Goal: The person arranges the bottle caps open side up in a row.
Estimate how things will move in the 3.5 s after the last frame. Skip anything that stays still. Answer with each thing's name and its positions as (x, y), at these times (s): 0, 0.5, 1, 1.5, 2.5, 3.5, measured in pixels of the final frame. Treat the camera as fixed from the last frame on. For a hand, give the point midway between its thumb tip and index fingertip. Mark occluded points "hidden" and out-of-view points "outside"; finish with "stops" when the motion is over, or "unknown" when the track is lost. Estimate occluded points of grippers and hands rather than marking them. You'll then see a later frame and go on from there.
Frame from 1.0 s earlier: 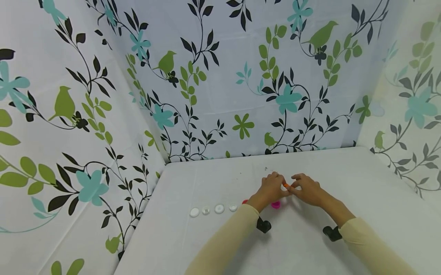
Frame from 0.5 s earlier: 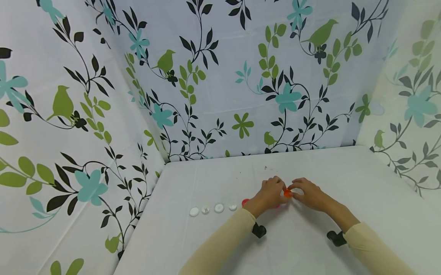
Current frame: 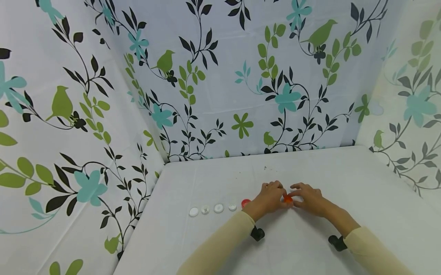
left hand: (285, 202) (284, 202) (286, 191) (295, 188) (293, 188) (295, 195)
right hand: (285, 201) (284, 202) (294, 191) (299, 191) stops

